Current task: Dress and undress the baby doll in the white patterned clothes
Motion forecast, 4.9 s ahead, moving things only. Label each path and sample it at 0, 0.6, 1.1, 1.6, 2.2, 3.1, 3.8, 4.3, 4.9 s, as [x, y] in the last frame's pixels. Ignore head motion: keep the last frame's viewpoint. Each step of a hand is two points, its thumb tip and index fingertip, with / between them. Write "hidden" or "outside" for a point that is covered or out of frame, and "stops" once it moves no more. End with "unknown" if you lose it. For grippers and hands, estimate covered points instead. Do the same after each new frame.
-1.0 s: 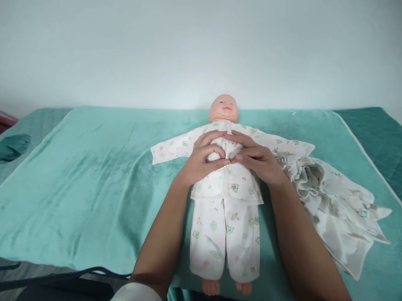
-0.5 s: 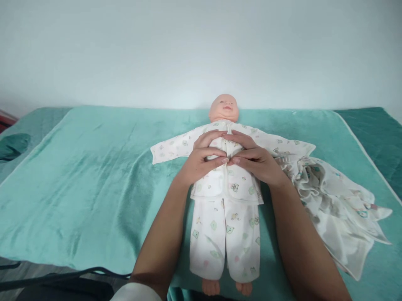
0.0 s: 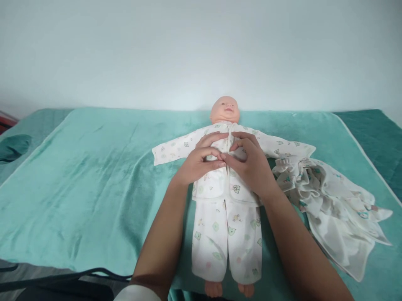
white patterned baby shirt: [227, 169] [189, 151] [256, 151] [258, 151] [196, 154] [193, 156] [192, 164] [199, 161] [195, 162]
baby doll in patterned pants: [227, 184] [227, 184] [227, 184] [227, 184] [227, 184] [227, 184] [227, 184] [228, 181] [231, 176]
left hand: [229, 163]/[224, 165] [150, 137]/[158, 140] [200, 139]/[203, 132] [199, 139]/[197, 131] [184, 136]/[189, 134] [183, 137]/[188, 133] [184, 137]/[189, 134] [178, 138]/[184, 133] [185, 142]/[188, 137]
right hand: [225, 155]/[232, 153] [263, 139]/[268, 142] [272, 142]/[276, 137] [286, 150]/[293, 143] [261, 131]/[256, 128] [252, 133]/[245, 125] [191, 149]/[191, 142] unknown

